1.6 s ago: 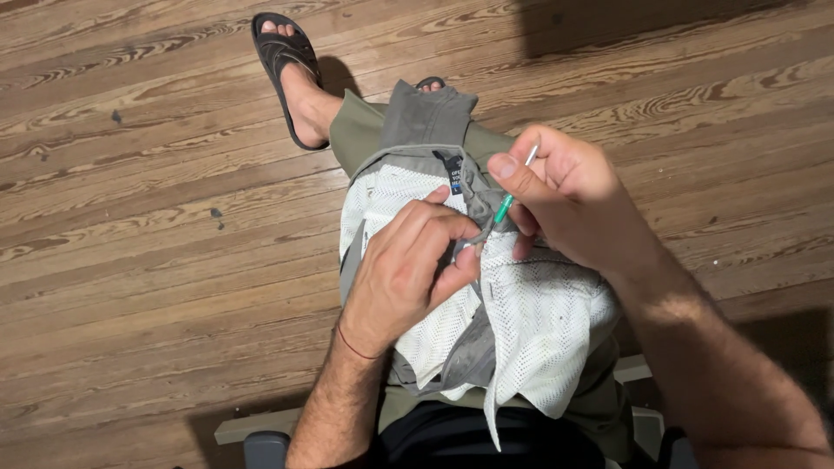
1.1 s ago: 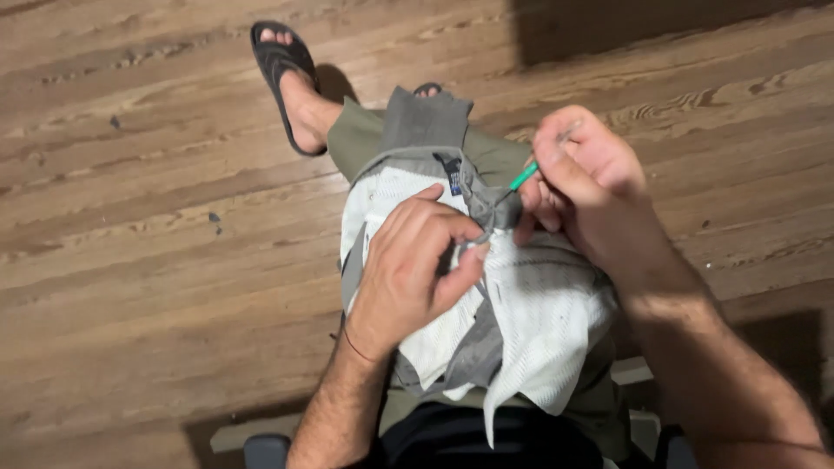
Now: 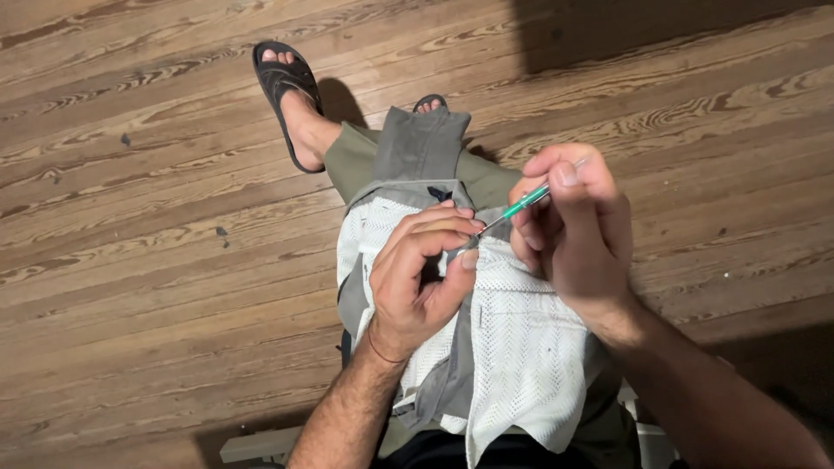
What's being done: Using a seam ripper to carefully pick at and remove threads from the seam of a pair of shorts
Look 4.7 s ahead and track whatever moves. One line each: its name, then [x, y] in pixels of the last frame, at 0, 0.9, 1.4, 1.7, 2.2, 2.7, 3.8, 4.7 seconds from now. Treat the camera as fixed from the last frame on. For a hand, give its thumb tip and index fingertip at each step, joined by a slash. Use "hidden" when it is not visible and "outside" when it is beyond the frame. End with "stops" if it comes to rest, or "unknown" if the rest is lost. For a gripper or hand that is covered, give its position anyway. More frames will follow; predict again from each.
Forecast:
green seam ripper: [532, 198] [516, 286] [509, 291] [495, 281] [510, 300] [494, 297] [557, 246] [562, 182]
left hand: [476, 249]/[469, 243] [464, 252]/[453, 249] [470, 257]/[456, 252] [474, 262]/[458, 258] [467, 264]/[453, 259] [474, 271]/[457, 262] [470, 280]/[421, 258] [480, 229]/[477, 219]
right hand: [565, 166]/[539, 170] [507, 328]/[528, 295] [501, 319]/[531, 301] [476, 310]/[521, 303] [503, 338]/[540, 316] [476, 331]/[491, 312] [612, 249]/[580, 233] [558, 183]/[575, 167]

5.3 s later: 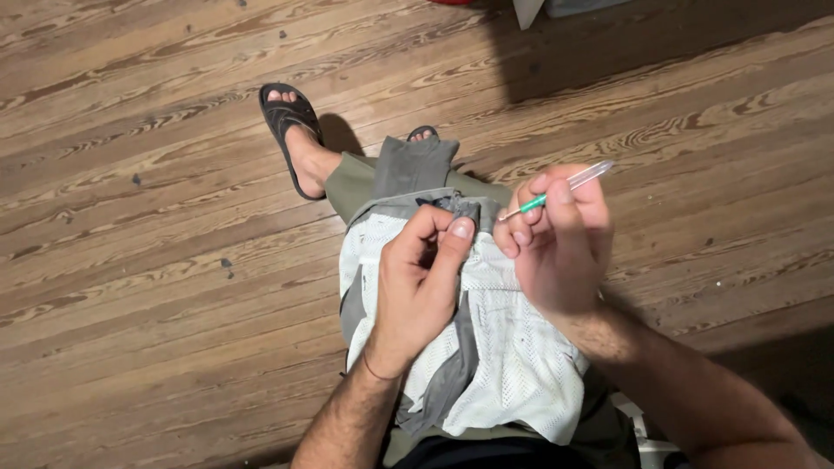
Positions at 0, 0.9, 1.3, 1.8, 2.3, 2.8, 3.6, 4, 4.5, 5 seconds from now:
green seam ripper: [545, 199] [502, 267] [539, 219] [511, 218] [548, 191] [510, 198] [479, 212] stops
left hand: [461, 218]/[463, 245] [443, 227]/[452, 244] [450, 235]/[455, 249] [447, 235]/[457, 251] [440, 230]/[453, 250] [457, 250]/[459, 256] [434, 256]/[442, 261] [433, 250]/[442, 258] [433, 240]/[442, 255] [433, 241]/[442, 255]
right hand: [562, 186]/[540, 185] [506, 287]/[496, 282] [556, 214]/[547, 207] [520, 209]/[501, 208] [545, 157]/[523, 182] [515, 180]/[492, 140] [474, 187]/[488, 134] [473, 185]/[486, 146] [472, 181]/[487, 144] [467, 183]/[476, 142]

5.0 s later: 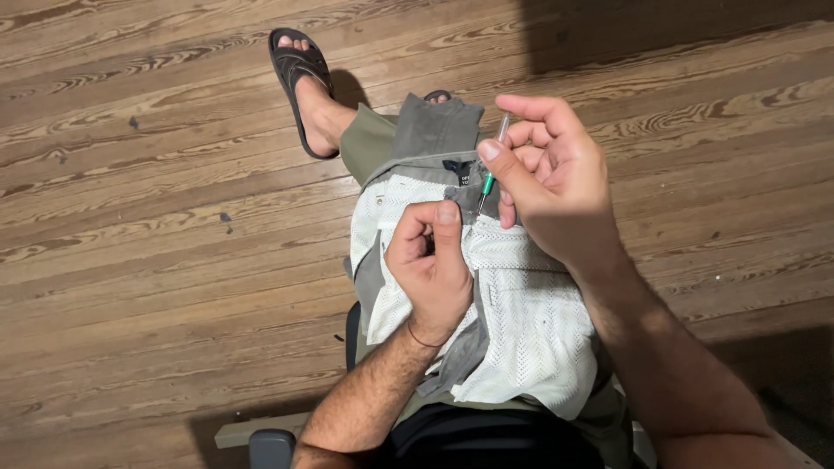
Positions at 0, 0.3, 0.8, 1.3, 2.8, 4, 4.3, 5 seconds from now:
green seam ripper: [491, 176] [491, 183] [507, 167] [507, 165] [490, 184] [504, 173] [511, 169] [518, 159]
left hand: [445, 209]/[454, 225] [442, 207]/[451, 223] [437, 204]/[449, 224] [437, 205]/[447, 219] [432, 207]/[445, 225] [439, 201]/[448, 212] [471, 221]/[461, 210] [451, 218]/[451, 209]
right hand: [486, 148]/[498, 105] [489, 147]/[498, 130] [515, 127]/[529, 110] [514, 128]/[533, 112] [494, 146]/[506, 136] [515, 133]/[529, 121] [520, 129]/[532, 120] [545, 110]/[551, 101]

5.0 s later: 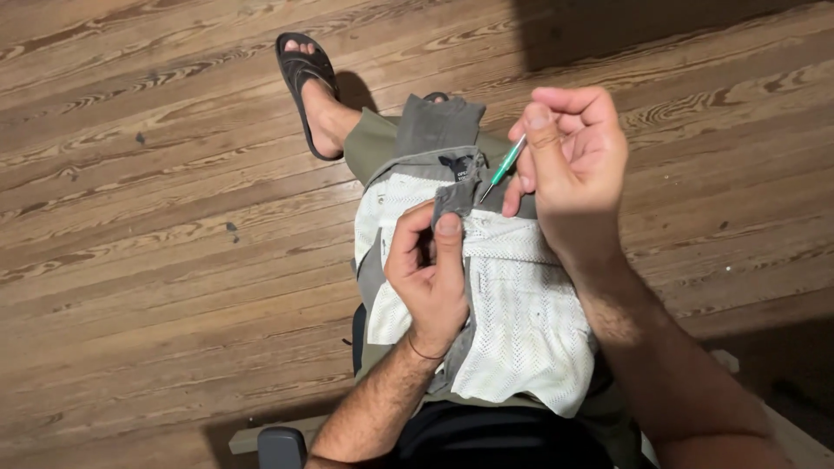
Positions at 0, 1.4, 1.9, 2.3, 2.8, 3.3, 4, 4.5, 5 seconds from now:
green seam ripper: [509, 160] [528, 161] [499, 196] [565, 131] [504, 146] [508, 147] [507, 147] [509, 145] [503, 148]
left hand: [448, 222]/[448, 213] [461, 227]/[457, 219] [464, 225]/[460, 217] [464, 213]/[460, 211] [447, 212]/[445, 211] [440, 208]/[441, 210] [451, 213]/[447, 213] [459, 212]/[452, 209] [443, 204]/[441, 202]
right hand: [532, 111]/[539, 103] [568, 108]/[556, 100] [500, 143]/[491, 119] [618, 72]/[582, 51] [555, 88]/[524, 100] [529, 85]/[502, 88] [516, 81]/[489, 69] [523, 78]/[495, 71] [509, 82]/[478, 82]

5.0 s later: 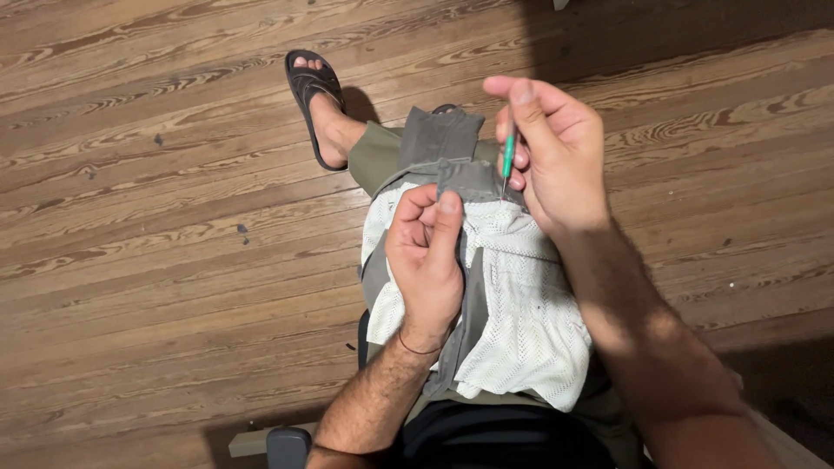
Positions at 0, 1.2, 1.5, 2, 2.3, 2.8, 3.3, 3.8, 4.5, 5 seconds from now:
green seam ripper: [509, 149] [513, 155] [514, 137] [541, 159] [533, 150] [535, 161] [535, 177] [517, 184] [507, 187] [507, 186]
left hand: [449, 200]/[447, 199] [445, 197]/[442, 194] [452, 198]/[450, 195] [487, 204]/[488, 210] [457, 199]/[468, 202] [476, 209]/[463, 211] [478, 231]/[477, 230] [472, 234]/[475, 237] stops
right hand: [517, 85]/[487, 84] [506, 94]/[487, 94] [523, 91]/[507, 73] [560, 128]/[526, 137] [560, 115]/[527, 129] [557, 127]/[521, 135] [560, 145]/[525, 155] [528, 148]/[515, 122] [514, 148]/[508, 128] [512, 146]/[508, 117]

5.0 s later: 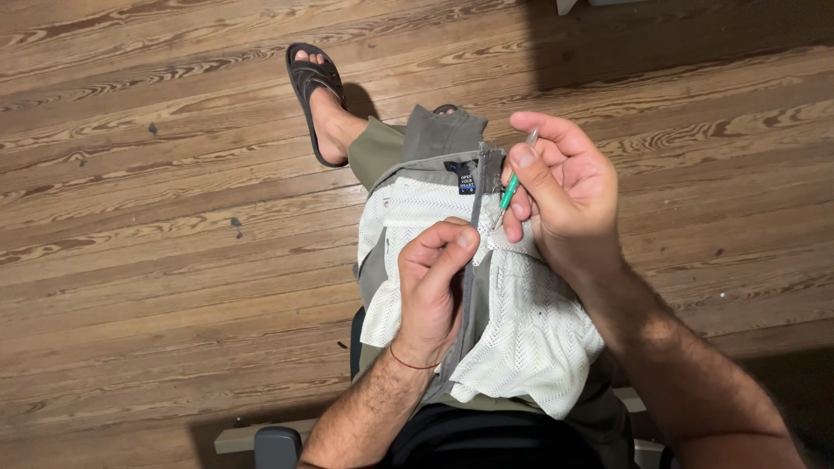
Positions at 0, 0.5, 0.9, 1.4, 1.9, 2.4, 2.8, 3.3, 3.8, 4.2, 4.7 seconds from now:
green seam ripper: [511, 189] [503, 195] [507, 186] [502, 183] [502, 181] [500, 185] [498, 189] [502, 186] [510, 181] [508, 178] [495, 195]
gray shorts with white mesh lining: [478, 267] [479, 268] [472, 273] [464, 277] [461, 278] [460, 281] [461, 281] [462, 279] stops
left hand: [472, 236]/[477, 243] [470, 232]/[475, 242] [458, 230]/[461, 245] [453, 225]/[456, 240] [452, 220]/[456, 234] [453, 225]/[457, 238] [456, 226]/[456, 241] [455, 227]/[457, 240] [445, 220]/[449, 229] stops
right hand: [518, 149]/[515, 120] [501, 158]/[499, 123] [519, 149]/[517, 118] [507, 151]/[506, 120] [510, 145]/[507, 112] [504, 152]/[503, 121] [499, 158]/[495, 129] [506, 152]/[500, 124] [521, 147]/[516, 118] [518, 146]/[512, 118] [495, 166]/[488, 137]

